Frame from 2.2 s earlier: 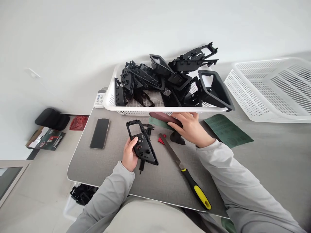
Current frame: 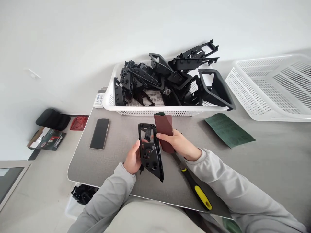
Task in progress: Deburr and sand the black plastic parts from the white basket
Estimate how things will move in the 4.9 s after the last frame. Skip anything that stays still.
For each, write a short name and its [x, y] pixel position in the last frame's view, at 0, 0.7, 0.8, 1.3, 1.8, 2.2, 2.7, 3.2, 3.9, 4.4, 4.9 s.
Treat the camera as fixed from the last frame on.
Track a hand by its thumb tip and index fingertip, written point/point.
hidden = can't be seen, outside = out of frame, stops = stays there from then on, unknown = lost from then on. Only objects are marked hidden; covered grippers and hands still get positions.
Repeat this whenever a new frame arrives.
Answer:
black plastic trim frame: [151, 152] [146, 163] [146, 163] [146, 165] [147, 165] [146, 164] [146, 161] [146, 162] [143, 166] stops
folded red-brown sandpaper: [165, 131] [161, 136] [159, 139] [156, 139] [155, 138] [154, 136] [154, 139] [153, 139] [159, 137] [161, 136] [163, 142]
left hand: [139, 140]/[146, 143] [150, 135]/[148, 137] [150, 136]/[147, 136] [150, 139]/[149, 138] [150, 137]/[148, 138] [148, 134]/[146, 136] [147, 132]/[144, 135] [146, 132]/[143, 135] [151, 137]/[148, 139] [155, 143]/[152, 142] [157, 148]/[154, 146]
right hand: [154, 134]/[158, 138] [160, 124]/[154, 142] [155, 129]/[152, 140] [157, 140]/[150, 128] [150, 145]/[151, 137] [153, 140]/[148, 140] [153, 142]/[147, 140] [154, 142]/[148, 141] [157, 140]/[150, 138] [164, 142]/[152, 141] [166, 147]/[154, 147]

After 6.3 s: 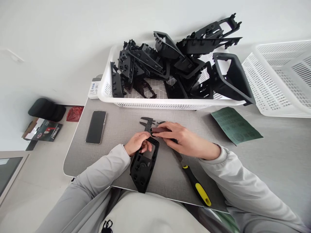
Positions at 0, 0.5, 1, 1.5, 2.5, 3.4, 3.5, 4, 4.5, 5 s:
left hand: [152, 133]/[152, 139] [145, 124]/[156, 140] [147, 125]/[157, 141] [151, 129]/[155, 139] [153, 133]/[152, 136] [157, 143]/[159, 137] [156, 143]/[159, 136] [154, 134]/[156, 138] [156, 143]/[159, 137] [158, 148]/[161, 137]
right hand: [165, 137]/[151, 135] [163, 140]/[149, 140] [163, 137]/[150, 136] [164, 134]/[151, 131] [163, 133]/[152, 129] [164, 139]/[152, 138] [164, 138]/[152, 137] [166, 134]/[154, 132] [165, 136]/[153, 135] [164, 143]/[156, 144]

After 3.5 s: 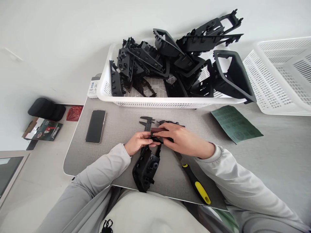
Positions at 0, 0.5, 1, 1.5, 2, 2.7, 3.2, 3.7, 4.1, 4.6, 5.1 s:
black plastic trim frame: [147, 164] [146, 163] [147, 163] [147, 164] [147, 165] [147, 162] [141, 163] [141, 163] [143, 163] [140, 160] [152, 143]
folded red-brown sandpaper: [162, 133] [165, 128] [163, 131] [165, 136] [166, 134] [169, 126] [159, 138] [158, 138] [161, 133] [174, 125] [201, 173]
left hand: [156, 142]/[159, 135] [153, 133]/[155, 137] [155, 142]/[159, 136] [157, 147]/[161, 136] [157, 144]/[161, 135] [153, 136]/[153, 133] [152, 136]/[154, 133] [151, 134]/[154, 132] [151, 134]/[154, 132] [153, 139]/[154, 135] [131, 139]/[133, 132]
right hand: [163, 137]/[152, 136] [166, 133]/[154, 130] [164, 135]/[153, 134] [163, 142]/[155, 142] [164, 141]/[156, 140] [169, 132]/[156, 129] [159, 144]/[150, 145] [158, 144]/[150, 143] [160, 141]/[150, 141] [171, 131]/[158, 126] [193, 169]/[179, 154]

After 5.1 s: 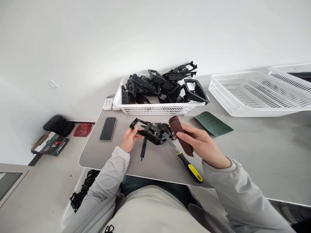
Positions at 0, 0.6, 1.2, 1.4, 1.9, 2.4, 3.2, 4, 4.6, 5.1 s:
black plastic trim frame: [153, 132] [147, 134] [144, 136] [143, 136] [142, 136] [141, 138] [141, 140] stops
folded red-brown sandpaper: [181, 136] [157, 156] [158, 153] [159, 153] [157, 147] [162, 150] [160, 157] [158, 152] stops
left hand: [138, 127]/[139, 127] [139, 136]/[136, 138] [131, 136]/[138, 137] [139, 137]/[138, 137] [147, 141]/[146, 138] [143, 139]/[143, 138] [144, 139]/[146, 140] [144, 140]/[148, 140] [149, 141]/[148, 140] [149, 143]/[149, 142]
right hand: [175, 132]/[169, 130] [152, 148]/[150, 149] [154, 147]/[150, 145] [154, 149]/[150, 145] [154, 149]/[149, 142] [157, 145]/[153, 144] [155, 147]/[149, 148] [154, 149]/[149, 143] stops

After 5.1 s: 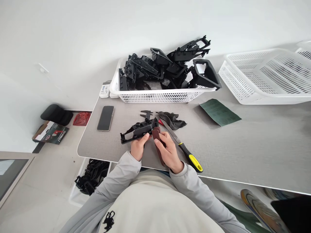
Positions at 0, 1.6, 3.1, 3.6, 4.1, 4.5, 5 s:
black plastic trim frame: [139, 131] [138, 131] [138, 128] [137, 127] [137, 127] stops
folded red-brown sandpaper: [159, 144] [159, 139] [158, 135] [160, 140] [158, 138] stops
left hand: [148, 133]/[149, 132] [145, 131]/[145, 129] [149, 132]/[149, 130] [147, 131]/[147, 128] [144, 128]/[146, 131] [150, 129]/[148, 132] [150, 128]/[150, 131]

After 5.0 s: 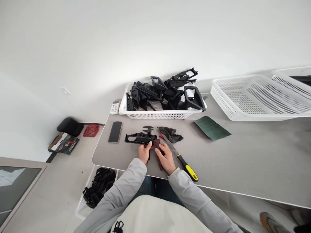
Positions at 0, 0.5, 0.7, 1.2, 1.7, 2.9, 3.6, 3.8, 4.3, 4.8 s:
left hand: [153, 141]/[153, 144] [149, 141]/[151, 144] [149, 140]/[150, 143] [148, 139]/[144, 139] [145, 139]/[137, 135] [150, 145]/[144, 139] [151, 143]/[142, 140] [148, 141]/[140, 137] [151, 142]/[144, 134] [147, 140]/[139, 135]

